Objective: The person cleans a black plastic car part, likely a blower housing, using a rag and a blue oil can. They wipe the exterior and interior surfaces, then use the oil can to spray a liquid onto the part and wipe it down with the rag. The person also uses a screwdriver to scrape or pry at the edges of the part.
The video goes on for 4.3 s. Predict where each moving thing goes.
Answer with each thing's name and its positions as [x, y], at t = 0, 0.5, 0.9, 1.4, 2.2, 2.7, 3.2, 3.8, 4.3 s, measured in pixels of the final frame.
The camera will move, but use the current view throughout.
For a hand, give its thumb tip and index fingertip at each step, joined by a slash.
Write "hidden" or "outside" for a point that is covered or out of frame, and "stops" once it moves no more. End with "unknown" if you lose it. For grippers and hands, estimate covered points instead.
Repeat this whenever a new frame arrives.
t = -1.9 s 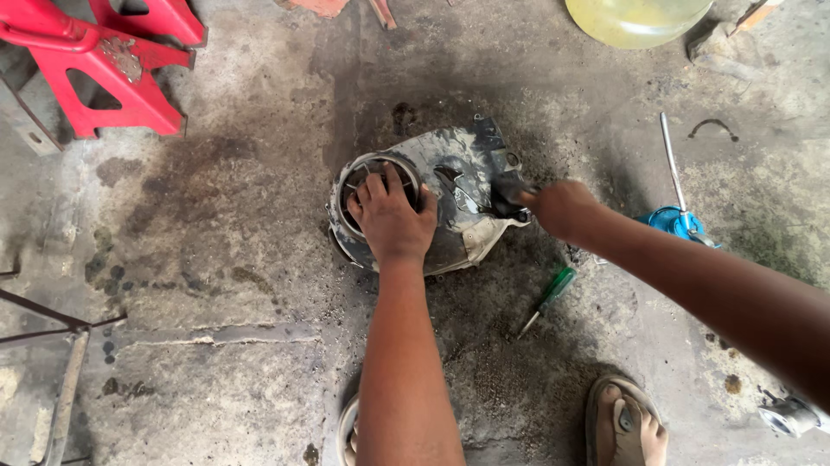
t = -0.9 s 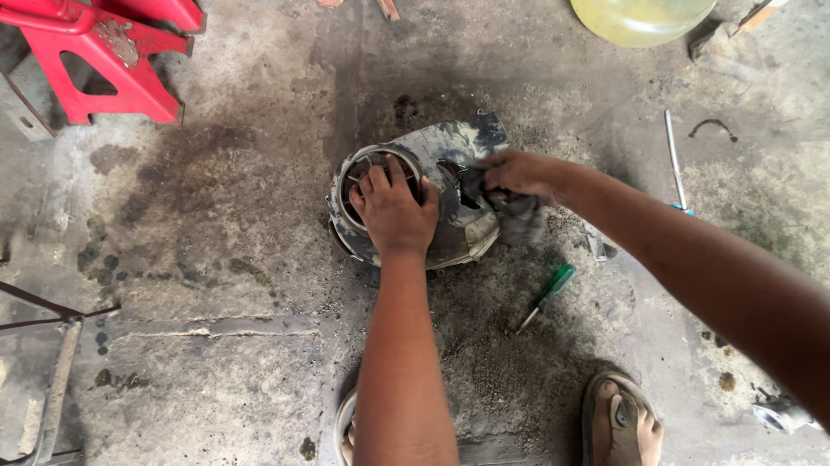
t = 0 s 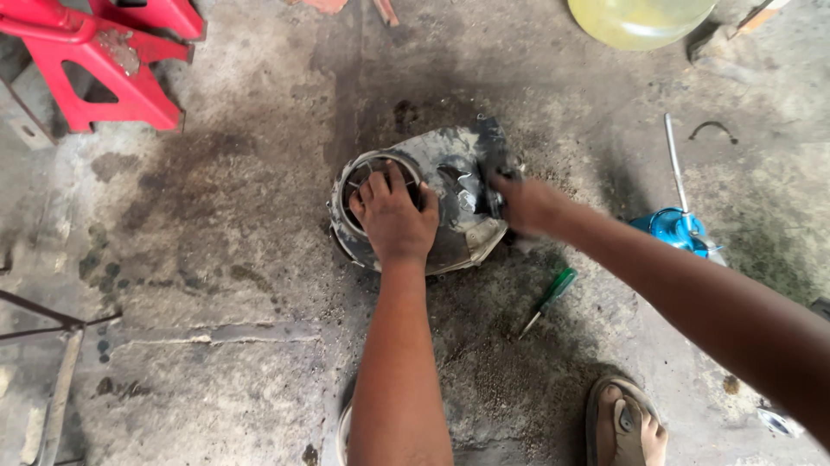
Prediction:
dirty gray rag: [498, 175] [501, 173] [490, 154] [511, 188] [491, 158] [497, 176] [490, 155] [510, 191] [538, 177]
right hand: [513, 213]/[486, 176] [516, 202]/[499, 182] [514, 174]/[497, 159] [546, 218]/[527, 205] [467, 186]/[480, 195] [490, 191]/[487, 184] [478, 130]/[474, 118] [484, 138]/[479, 133] [539, 140]/[536, 132]

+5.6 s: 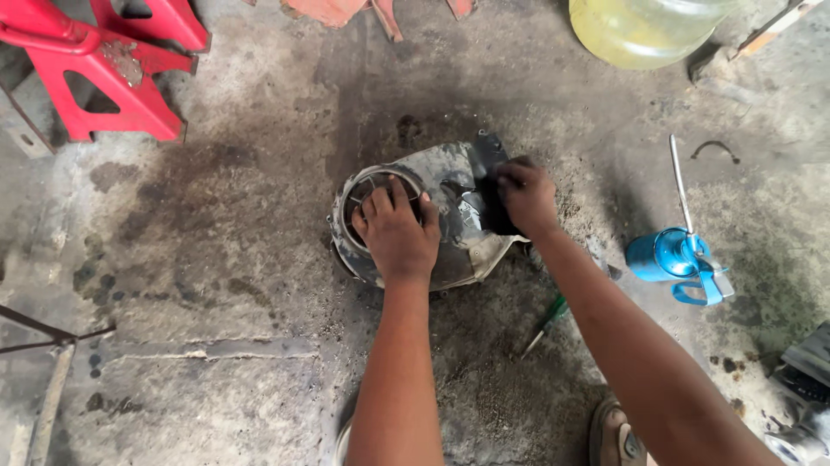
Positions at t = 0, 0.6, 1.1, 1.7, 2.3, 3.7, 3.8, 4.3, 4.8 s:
dirty black plastic blower housing: [434, 214] [436, 215] [432, 213] [431, 213] [434, 214] [414, 211] stops
dirty gray rag: [499, 197] [599, 203] [557, 209] [548, 196] [536, 228] [528, 235] [563, 237] [525, 239] [529, 235]
left hand: [423, 193]/[394, 176] [422, 197]/[394, 179] [418, 196]/[390, 178] [410, 201]/[388, 181] [414, 197]/[390, 179] [393, 197]/[369, 177] [397, 199]/[373, 180] [403, 199]/[377, 177] [403, 199]/[377, 185]
right hand: [511, 175]/[507, 163] [647, 168]/[639, 157] [539, 212]/[531, 199] [538, 208]/[526, 191] [534, 248]/[511, 228] [542, 230]/[533, 212] [590, 229]/[580, 207] [533, 225]/[525, 206] [529, 214]/[518, 199]

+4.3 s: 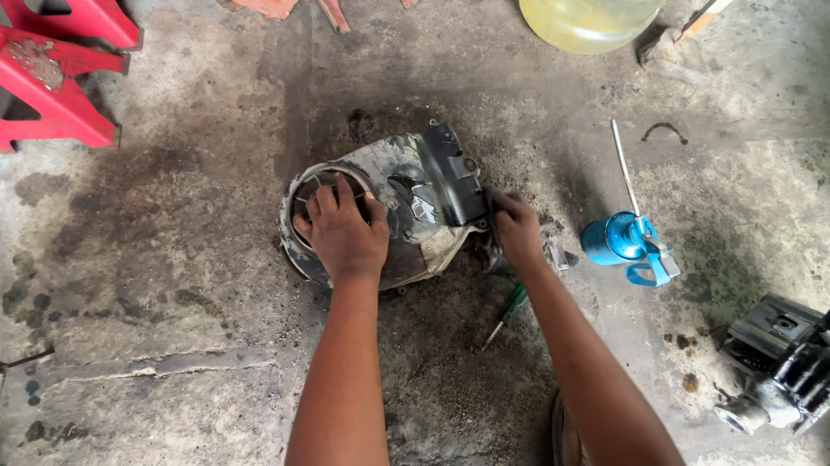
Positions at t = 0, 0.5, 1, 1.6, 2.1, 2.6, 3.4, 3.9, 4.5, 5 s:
dirty gray rag: [494, 230] [498, 226] [497, 231] [503, 219] [508, 227] [508, 230] [468, 169] [441, 151] [445, 176] [488, 198]
right hand: [501, 216]/[492, 197] [496, 205]/[486, 190] [499, 203]/[488, 187] [503, 199]/[488, 178] [490, 180]/[466, 170] [491, 184]/[476, 169] [476, 175]/[451, 162] [451, 156]/[441, 135] [444, 177]/[436, 170] [468, 233]/[461, 209]

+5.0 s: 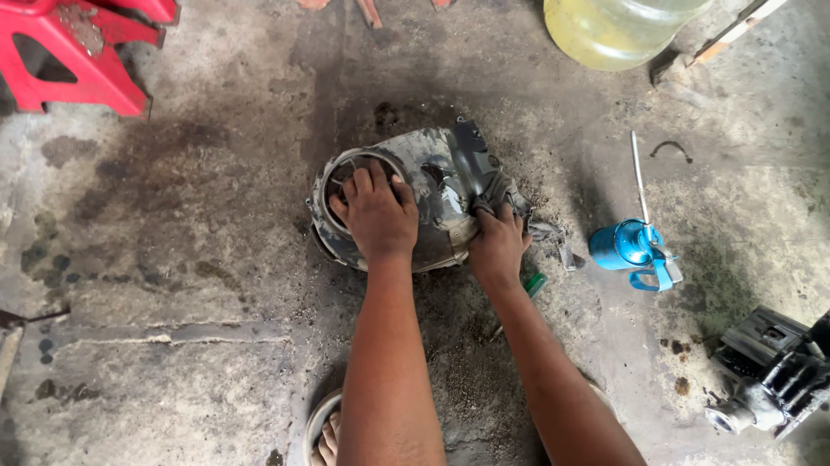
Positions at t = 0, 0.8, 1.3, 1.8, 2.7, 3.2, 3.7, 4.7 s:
dirty black plastic blower housing: [414, 199] [408, 208] [374, 217] [373, 218] [366, 225] [367, 224] [362, 213] [362, 215]
dirty gray rag: [506, 201] [559, 220] [520, 215] [510, 217] [505, 218] [503, 218] [499, 211] [500, 196]
left hand: [395, 180]/[373, 163] [350, 161]/[357, 186] [286, 146]/[290, 177] [296, 152]/[298, 173] [316, 152]/[312, 180] [329, 147]/[321, 182] [324, 143]/[315, 174] [318, 144]/[311, 175]
right hand: [484, 232]/[478, 209] [584, 233]/[578, 212] [515, 240]/[492, 238] [484, 247]/[478, 234] [482, 257]/[477, 244] [473, 268]/[473, 244] [478, 243]/[471, 216] [482, 227]/[467, 199]

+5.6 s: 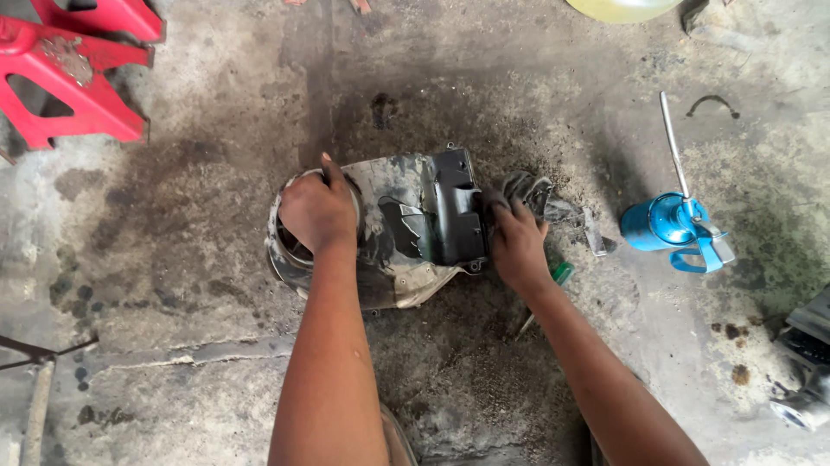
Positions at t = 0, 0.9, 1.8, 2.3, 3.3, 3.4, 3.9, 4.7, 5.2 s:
dirty gray rag: [521, 194] [536, 187] [513, 186] [521, 198] [516, 198] [518, 200] [469, 178] [429, 164] [447, 176]
right hand: [498, 228]/[494, 200] [499, 185]/[477, 168] [478, 191]/[469, 174] [460, 217]/[446, 198] [459, 196]/[443, 190] [447, 163]/[435, 161] [451, 154]/[427, 147] [426, 148]/[393, 142] [446, 195]/[434, 181]

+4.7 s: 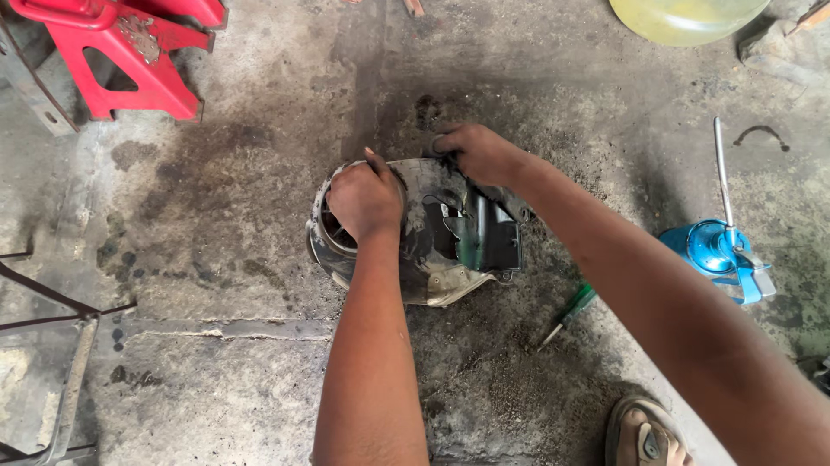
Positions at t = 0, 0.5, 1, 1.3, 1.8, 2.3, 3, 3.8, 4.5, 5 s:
dirty gray rag: [467, 175] [487, 187] [498, 232] [469, 155] [473, 172] [467, 214] [460, 150] [449, 196] [475, 214] [489, 201]
right hand: [466, 159]/[434, 150] [483, 206]/[473, 191] [479, 238]/[471, 231] [471, 157]/[466, 140] [475, 169]/[471, 158] [468, 216]/[463, 204] [458, 154]/[453, 140] [453, 209]/[443, 189] [443, 254]/[431, 248] [431, 193]/[417, 178]

